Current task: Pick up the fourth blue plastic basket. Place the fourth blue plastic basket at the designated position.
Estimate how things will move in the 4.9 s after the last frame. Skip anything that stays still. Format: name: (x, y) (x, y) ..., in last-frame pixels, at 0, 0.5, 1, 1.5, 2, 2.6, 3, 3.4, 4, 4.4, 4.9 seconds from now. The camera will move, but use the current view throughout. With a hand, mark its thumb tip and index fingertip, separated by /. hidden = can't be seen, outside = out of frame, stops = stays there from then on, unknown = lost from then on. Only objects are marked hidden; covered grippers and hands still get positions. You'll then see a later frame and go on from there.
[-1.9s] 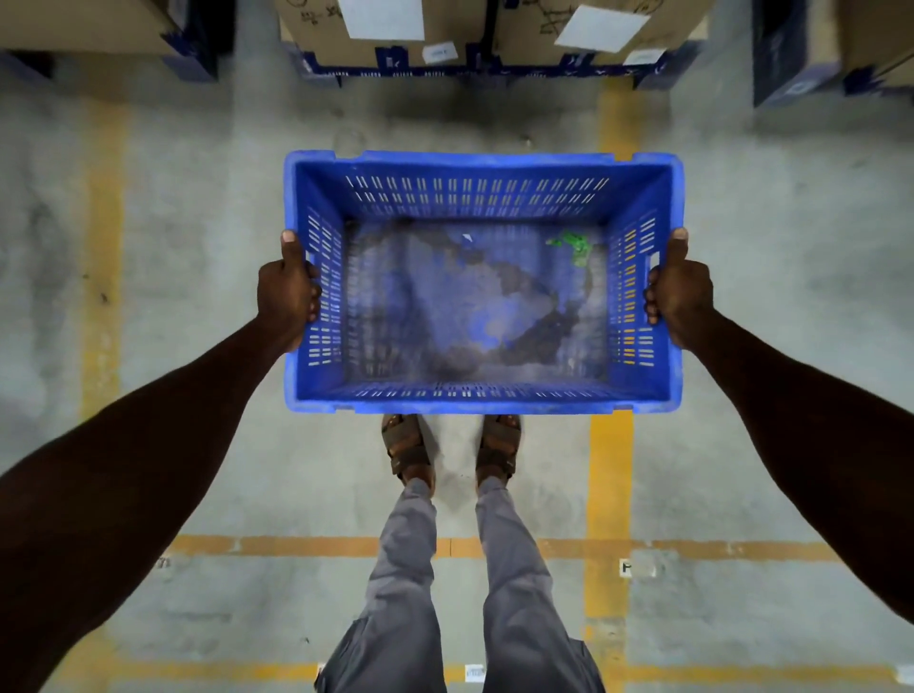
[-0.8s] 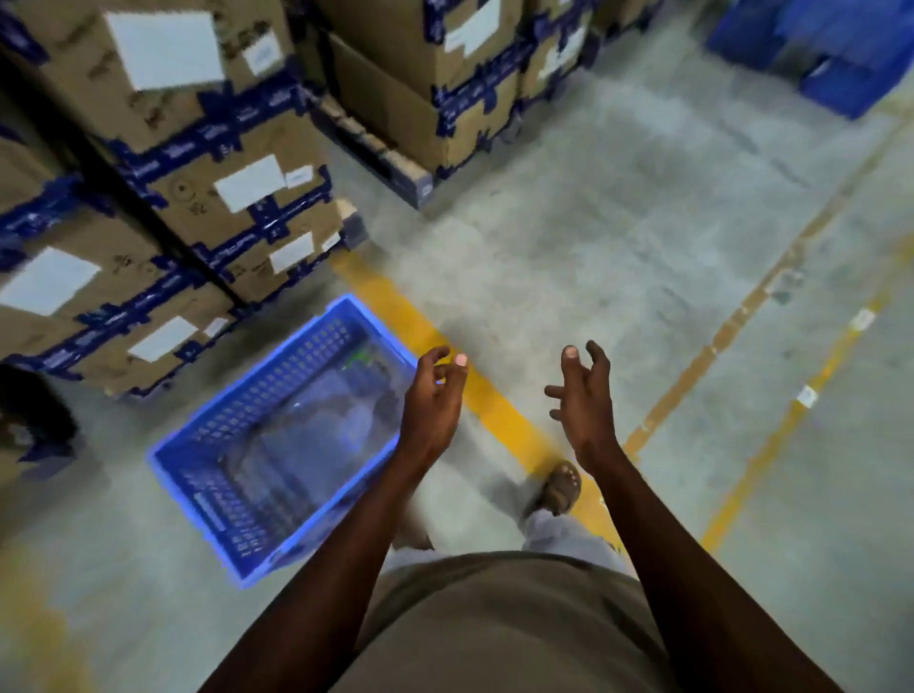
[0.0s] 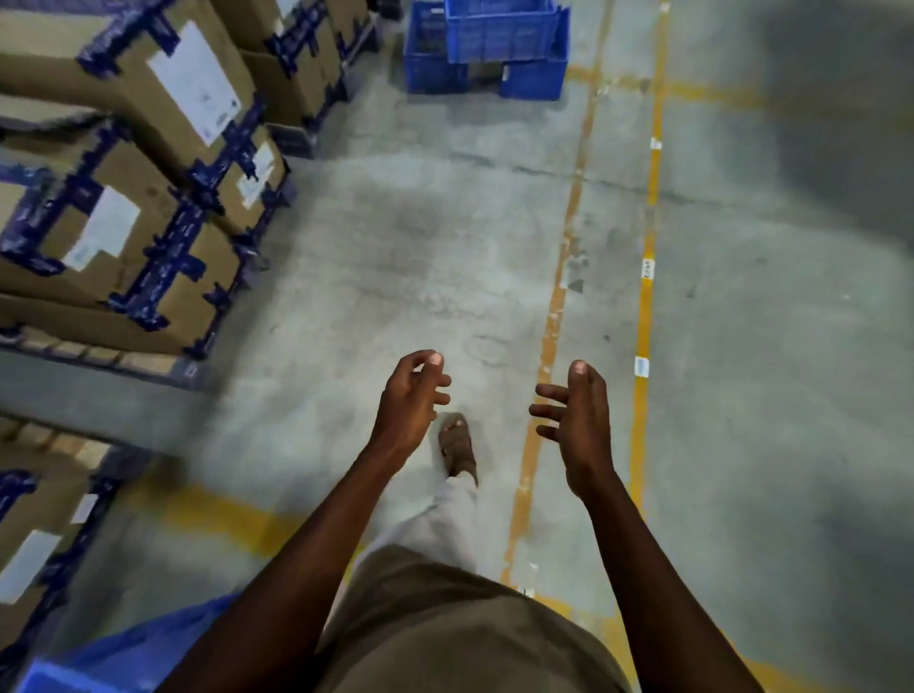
blue plastic basket with lattice bottom: (500, 26) (500, 26) (500, 26) (500, 26) (500, 26) (499, 27) (494, 78) (494, 83) (494, 23) outside outside
left hand: (441, 355)/(441, 357) (506, 133)/(508, 143) outside outside outside outside outside/(446, 13) outside outside outside outside
right hand: (575, 366)/(566, 365) (613, 138)/(610, 156) outside/(628, 8) outside outside outside outside outside outside outside outside

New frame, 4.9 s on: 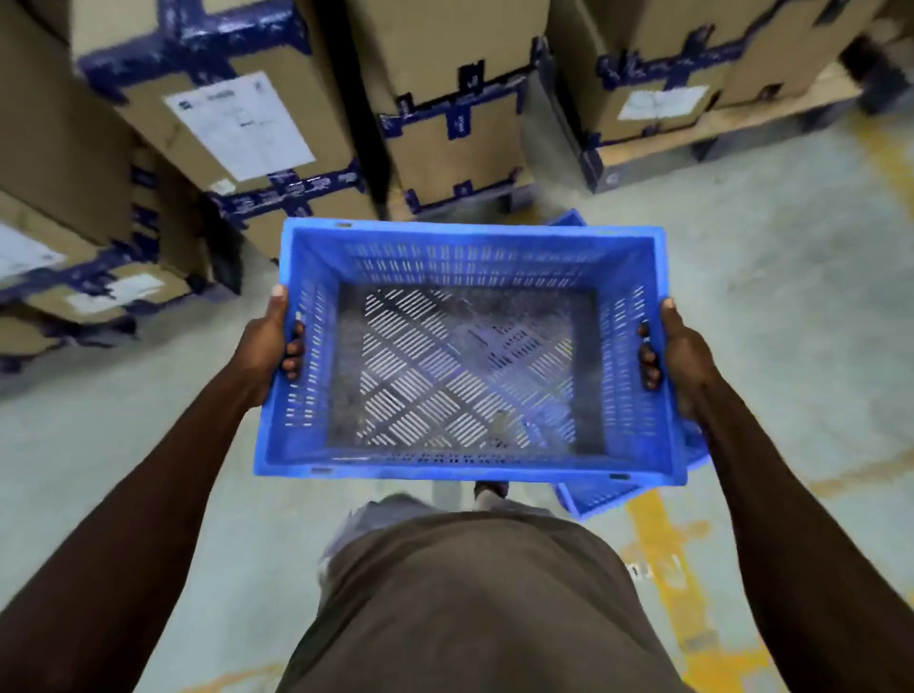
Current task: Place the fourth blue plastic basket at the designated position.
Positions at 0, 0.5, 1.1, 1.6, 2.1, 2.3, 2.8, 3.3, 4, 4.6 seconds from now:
blue plastic basket with lattice bottom: (468, 354) (329, 534) outside outside outside outside outside outside outside outside
left hand: (283, 282)/(297, 332) outside outside outside outside unknown
right hand: (668, 298)/(642, 335) (441, 409)/(443, 447) outside outside outside outside outside outside outside outside

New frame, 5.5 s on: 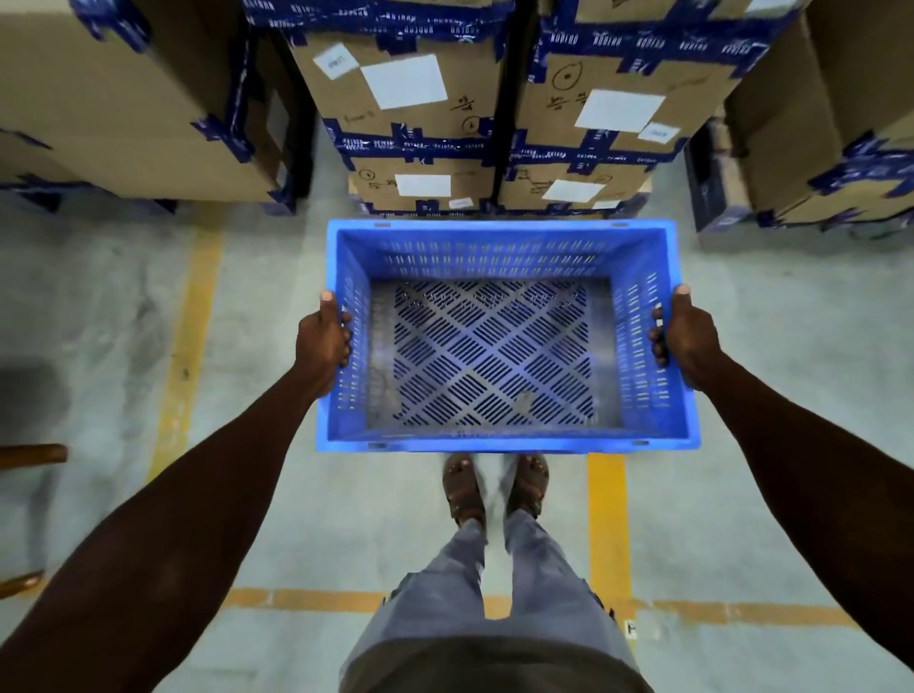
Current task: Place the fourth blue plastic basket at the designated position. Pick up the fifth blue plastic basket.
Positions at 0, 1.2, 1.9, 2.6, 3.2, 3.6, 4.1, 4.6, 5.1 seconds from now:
blue plastic basket with lattice bottom: (503, 340) (464, 325) stops
left hand: (326, 289)/(350, 322) (873, 475)/(832, 429) outside outside outside outside outside outside outside
right hand: (684, 283)/(655, 317) outside outside outside outside outside outside outside outside

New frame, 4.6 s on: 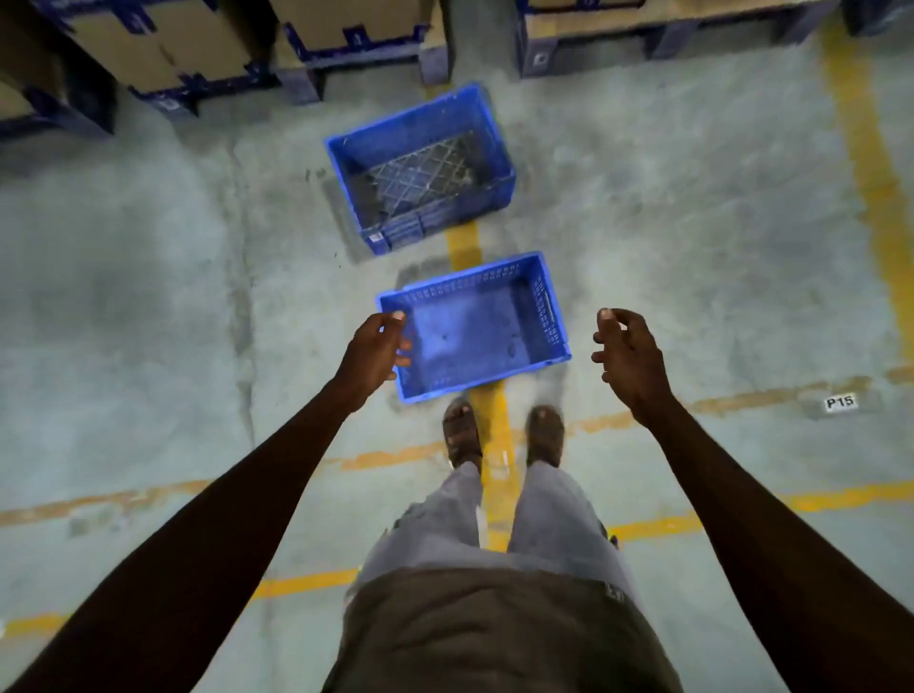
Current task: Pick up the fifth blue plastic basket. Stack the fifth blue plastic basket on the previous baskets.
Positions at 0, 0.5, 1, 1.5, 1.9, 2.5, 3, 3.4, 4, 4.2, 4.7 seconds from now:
blue plastic basket with solid bottom and cracked handle: (474, 327) (465, 329) (466, 335) (427, 373) (270, 416) outside outside outside outside outside outside
left hand: (401, 315)/(406, 327) (402, 330)/(407, 349) (380, 330)/(394, 347) (241, 441)/(286, 464) outside/(84, 626) outside outside outside outside outside outside
right hand: (602, 309)/(601, 317) (548, 299)/(562, 303) (545, 281)/(543, 302) (509, 230)/(518, 272) (254, 239)/(301, 281) outside outside outside outside outside outside

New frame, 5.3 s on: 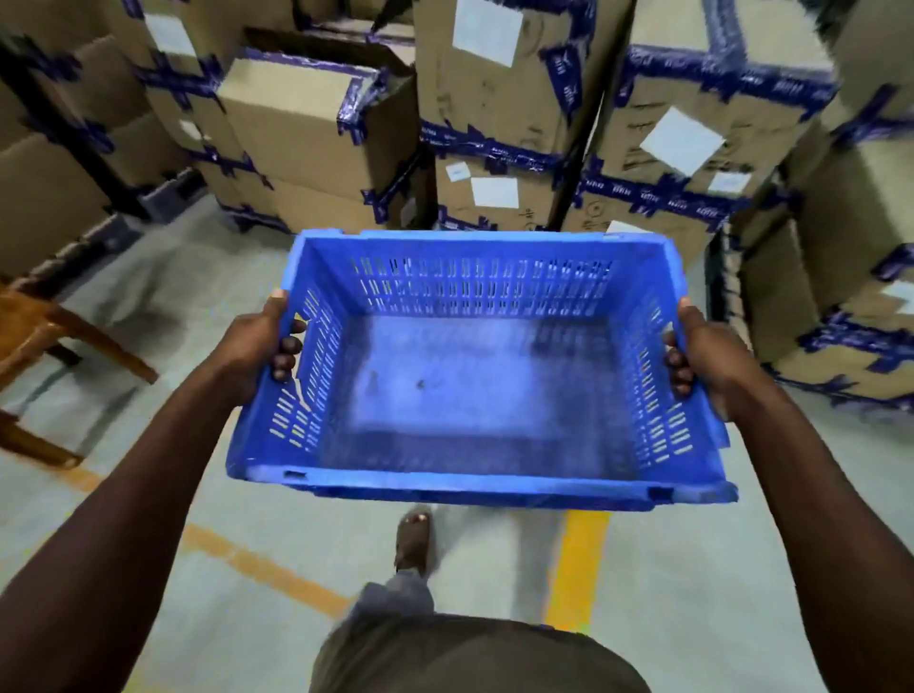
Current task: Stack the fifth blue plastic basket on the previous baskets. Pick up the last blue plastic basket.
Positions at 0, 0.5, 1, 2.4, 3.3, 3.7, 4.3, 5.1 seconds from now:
blue plastic basket with solid bottom and cracked handle: (481, 369) (483, 219) (501, 229) (633, 277) hidden hidden hidden hidden
left hand: (282, 290)/(301, 330) (370, 161)/(372, 193) (399, 174)/(398, 206) (886, 490)/(877, 458) outside unknown
right hand: (685, 294)/(667, 337) (677, 213)/(655, 247) (675, 234)/(656, 265) outside unknown

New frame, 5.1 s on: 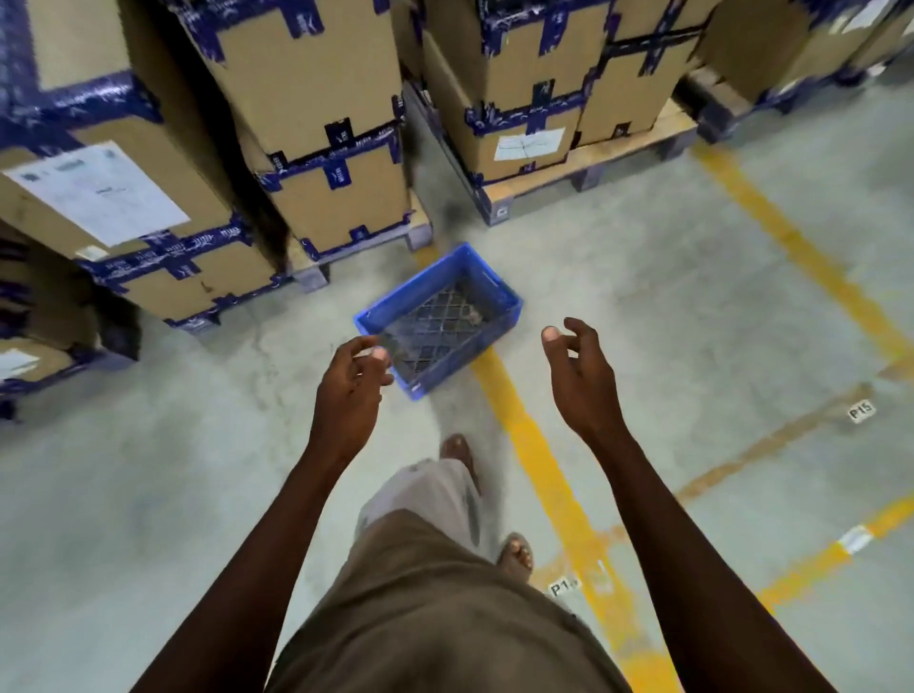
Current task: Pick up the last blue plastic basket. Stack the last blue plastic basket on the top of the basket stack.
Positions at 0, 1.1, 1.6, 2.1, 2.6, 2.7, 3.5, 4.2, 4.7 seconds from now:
blue plastic basket with dirty lattice bottom: (438, 320) (438, 320) (435, 321) (442, 294) (414, 271) (397, 293) (59, 582) outside outside
left hand: (379, 348)/(381, 341) (391, 286)/(396, 293) (366, 328)/(379, 344) (356, 319)/(378, 327) (303, 336)/(344, 351) (281, 372)/(329, 387) outside unknown
right hand: (549, 331)/(560, 323) (478, 230)/(488, 238) (470, 254)/(480, 272) (475, 218)/(489, 237) (438, 141)/(460, 164) (417, 146)/(438, 171) outside/(9, 394) outside outside

